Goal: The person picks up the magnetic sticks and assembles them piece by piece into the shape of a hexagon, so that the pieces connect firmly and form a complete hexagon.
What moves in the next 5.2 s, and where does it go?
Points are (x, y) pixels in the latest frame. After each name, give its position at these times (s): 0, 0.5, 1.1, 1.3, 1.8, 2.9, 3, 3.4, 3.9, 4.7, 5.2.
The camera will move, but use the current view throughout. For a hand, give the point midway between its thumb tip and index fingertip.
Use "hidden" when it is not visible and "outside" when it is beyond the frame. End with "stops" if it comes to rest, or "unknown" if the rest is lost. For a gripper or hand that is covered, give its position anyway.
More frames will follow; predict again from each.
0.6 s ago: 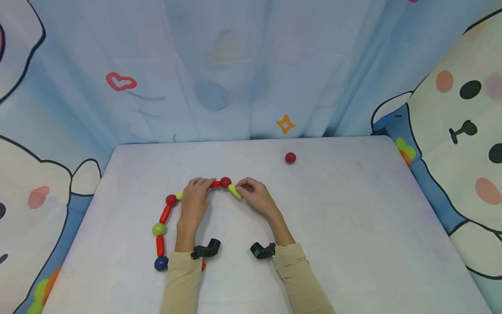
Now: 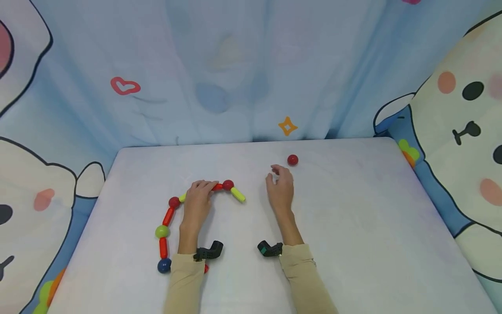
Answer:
chain of magnetic sticks and balls: (174, 202) (174, 202) (174, 203) (173, 202) (172, 202) (179, 200) (207, 191) (207, 190) (206, 190) (211, 181) (219, 173)
yellow-green magnetic stick: (238, 194) (238, 194) (238, 194) (238, 194) (238, 194) (243, 197) (243, 197) (243, 196) (243, 196) (244, 191) (250, 185)
red magnetic ball: (293, 160) (291, 160) (282, 167) (257, 182) (248, 203) (255, 209) (255, 209) (254, 208) (254, 207) (254, 206) (259, 200)
left hand: (230, 186) (230, 186) (230, 185) (229, 185) (228, 184) (229, 185) (221, 182) (207, 201) (213, 249) (220, 243) (223, 228)
right hand: (283, 169) (300, 161) (293, 166) (271, 179) (261, 200) (258, 195) (258, 195) (258, 195) (258, 194) (259, 190) (265, 183)

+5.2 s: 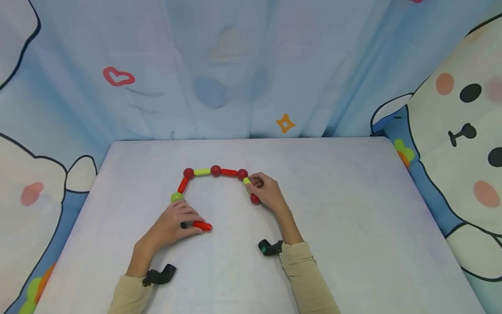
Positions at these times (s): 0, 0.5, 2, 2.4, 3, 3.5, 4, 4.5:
chain of magnetic sticks and balls: (216, 170) (216, 170) (218, 155) stops
red magnetic ball: (256, 198) (256, 198) (246, 196) (241, 194) (238, 195) stops
left hand: (218, 225) (211, 227) (223, 201) (229, 200) (235, 198) (236, 198) (232, 191) (222, 165)
right hand: (262, 181) (262, 181) (262, 186) (258, 185) (256, 187) (255, 188) (256, 187) (256, 170)

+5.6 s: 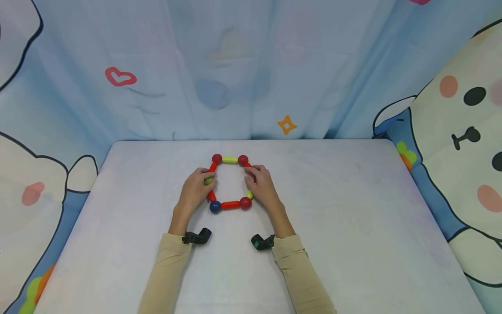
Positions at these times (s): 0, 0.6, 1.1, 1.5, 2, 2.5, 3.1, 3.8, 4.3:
right hand: (259, 173) (266, 169) (268, 167) (280, 165) (273, 173) stops

